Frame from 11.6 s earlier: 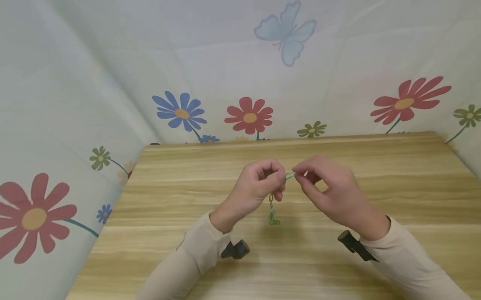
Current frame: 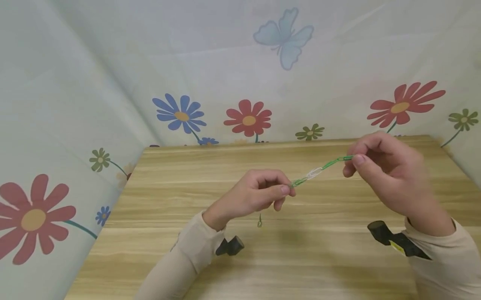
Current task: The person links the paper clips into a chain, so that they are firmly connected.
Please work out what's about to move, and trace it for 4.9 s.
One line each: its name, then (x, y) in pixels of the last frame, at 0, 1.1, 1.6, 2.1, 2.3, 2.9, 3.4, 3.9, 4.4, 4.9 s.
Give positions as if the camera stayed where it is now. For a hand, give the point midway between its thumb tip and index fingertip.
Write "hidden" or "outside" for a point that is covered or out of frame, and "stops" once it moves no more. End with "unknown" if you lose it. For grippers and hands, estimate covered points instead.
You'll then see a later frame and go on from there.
paper clip chain: (293, 185) (350, 157) (377, 147) (366, 166) (335, 193) (295, 210) (296, 212) (294, 212) (295, 209) (294, 206)
white paper clip: (314, 172) (406, 132) (444, 121) (414, 141) (379, 160) hidden hidden hidden hidden hidden
green paper clip: (329, 164) (430, 121) (466, 113) (432, 127) hidden hidden hidden hidden hidden hidden
green paper clip: (346, 158) hidden hidden (450, 116) (382, 136) (297, 169) (295, 173) (294, 174) (293, 176) (292, 180)
left hand: (284, 192) (285, 192) (284, 183) (273, 176) (273, 174) (273, 170) (280, 166) (281, 168) (281, 173) (283, 177)

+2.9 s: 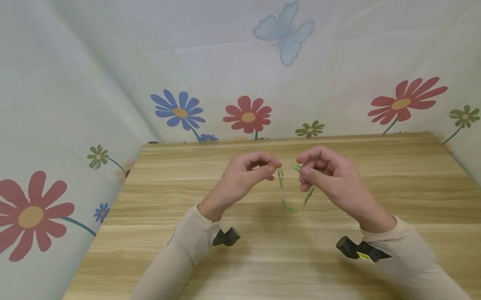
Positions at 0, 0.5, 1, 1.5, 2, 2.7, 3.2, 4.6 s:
paper clip chain: (295, 208) (296, 211) (294, 210) (294, 207) (294, 205) (294, 207) (296, 208) (295, 192)
green paper clip: (297, 167) (295, 171) (294, 172) (293, 174) (291, 178) (293, 183) (292, 187) (293, 180)
left hand: (273, 167) (279, 163) (280, 166) (281, 171) (283, 175) (286, 180) (288, 184) (278, 177)
right hand: (293, 168) (294, 170) (295, 171) (294, 172) (293, 175) (293, 177) (291, 179) (297, 186)

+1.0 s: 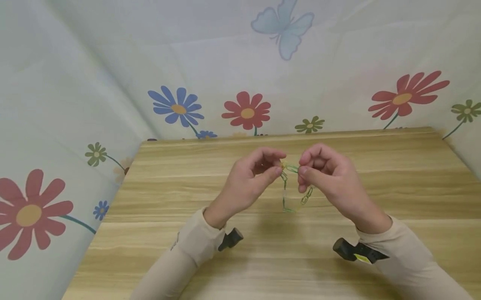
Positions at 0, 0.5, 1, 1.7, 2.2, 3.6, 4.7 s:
paper clip chain: (293, 208) (294, 205) (293, 202) (293, 204) (295, 205) (294, 190) (296, 162)
green paper clip: (293, 169) (292, 171) (291, 176) (292, 181) (291, 185) (292, 178) hidden
left hand: (279, 164) (280, 168) (282, 173) (285, 178) (287, 181) (277, 174) (259, 153)
right hand: (294, 168) (294, 170) (292, 172) (292, 174) (290, 176) (296, 183) (312, 152)

